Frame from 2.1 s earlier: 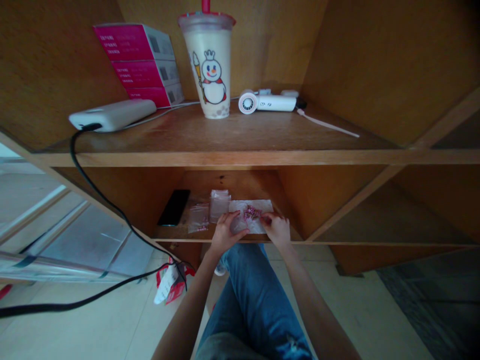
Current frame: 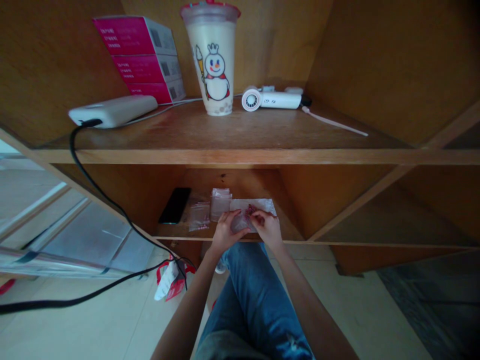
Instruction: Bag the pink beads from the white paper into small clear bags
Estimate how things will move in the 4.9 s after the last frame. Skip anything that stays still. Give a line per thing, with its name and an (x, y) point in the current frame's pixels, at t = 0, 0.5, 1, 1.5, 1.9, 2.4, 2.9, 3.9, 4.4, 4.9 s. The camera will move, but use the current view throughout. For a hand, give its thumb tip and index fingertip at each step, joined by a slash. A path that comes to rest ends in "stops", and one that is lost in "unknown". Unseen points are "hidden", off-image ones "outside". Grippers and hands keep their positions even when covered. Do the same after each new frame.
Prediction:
small clear zip bag: (239, 222) (238, 222) (243, 236) (246, 234) (245, 235) (244, 234) (245, 232) (243, 231) (228, 219) (199, 212)
left hand: (248, 230)/(241, 211) (246, 228)/(240, 212) (238, 229)/(235, 217) (238, 226)/(238, 229) (245, 225)/(245, 225) (245, 224)/(246, 222) (244, 223)/(245, 221) (240, 224)/(241, 225) (220, 215)/(223, 218) (190, 201)/(193, 204)
right hand: (252, 217)/(251, 217) (245, 221)/(244, 225) (252, 227)/(249, 228) (255, 229)/(252, 222) (253, 225)/(249, 216) (251, 223)/(245, 215) (252, 221)/(247, 215) (253, 221)/(248, 218) (257, 214)/(255, 207) (268, 210)/(265, 208)

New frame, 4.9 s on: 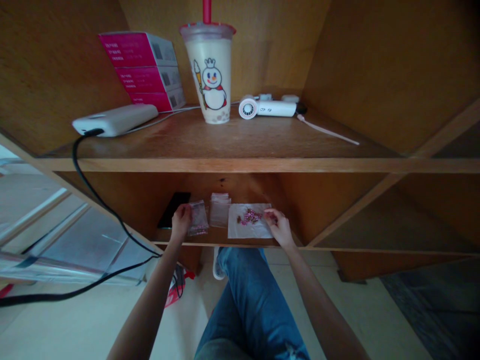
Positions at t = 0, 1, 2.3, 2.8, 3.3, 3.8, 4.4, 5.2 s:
small clear zip bag: hidden (221, 206) (226, 209) (238, 216) stops
left hand: (189, 206)/(192, 208) (223, 213)/(220, 205) (234, 209)/(223, 199) (245, 223)/(239, 206) (245, 226)/(243, 210) stops
right hand: (266, 215)/(264, 212) (267, 215)/(265, 214) (268, 214)/(265, 214) (265, 216)/(263, 216) (263, 216)/(260, 215) (256, 213)/(254, 214) (261, 215)/(259, 214) (263, 218)/(262, 217)

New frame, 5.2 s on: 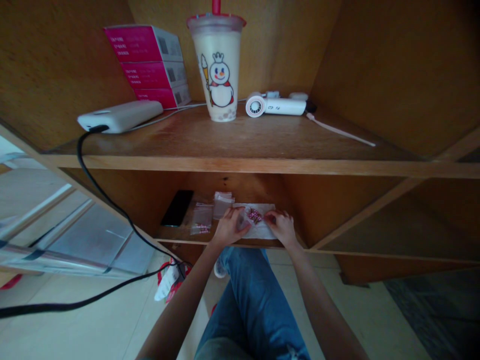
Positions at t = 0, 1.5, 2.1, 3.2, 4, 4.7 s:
right hand: (267, 218)/(265, 217) (265, 220)/(264, 219) (253, 215)/(251, 217) (263, 216)/(262, 216) (256, 211)/(253, 213) (259, 212)/(259, 212)

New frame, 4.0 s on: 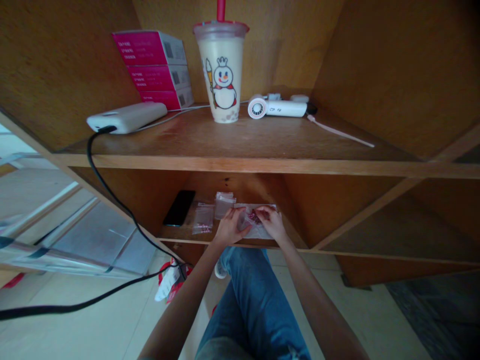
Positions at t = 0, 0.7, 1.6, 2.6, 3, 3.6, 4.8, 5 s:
left hand: (249, 226)/(246, 210) (249, 226)/(246, 209) (249, 226)/(245, 209) (243, 216)/(238, 205) (239, 213)/(240, 214) stops

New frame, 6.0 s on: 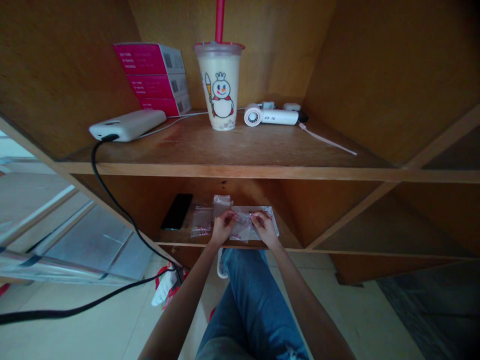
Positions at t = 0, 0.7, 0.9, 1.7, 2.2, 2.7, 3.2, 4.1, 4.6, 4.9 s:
small clear zip bag: (241, 227) (241, 230) (241, 230) (247, 230) (246, 227) (216, 205) (203, 217) stops
left hand: (236, 216)/(236, 216) (239, 220)/(240, 221) (240, 221)/(242, 221) (250, 219)/(251, 220) (242, 216)/(242, 218) (208, 197)/(210, 200) (200, 213)/(191, 204) (211, 217)/(205, 208) (230, 210)/(229, 202) (225, 211)/(226, 205)

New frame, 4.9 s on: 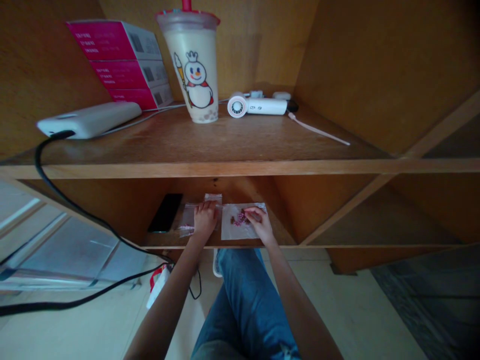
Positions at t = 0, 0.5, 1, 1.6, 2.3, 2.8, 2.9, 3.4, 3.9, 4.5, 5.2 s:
small clear zip bag: (214, 204) (214, 205) (223, 209) (237, 212) (239, 216) (239, 215) (237, 215) (237, 219) (236, 220) (235, 220) (233, 219)
left hand: (215, 211)/(217, 204) (216, 211)/(219, 207) (229, 210)/(232, 208) (241, 211)/(243, 209) (249, 227)/(245, 203) (247, 227)/(242, 204) (245, 226)/(239, 205) (245, 230)/(238, 213) (245, 229)/(238, 213) (244, 227)/(236, 213) (243, 224)/(234, 211)

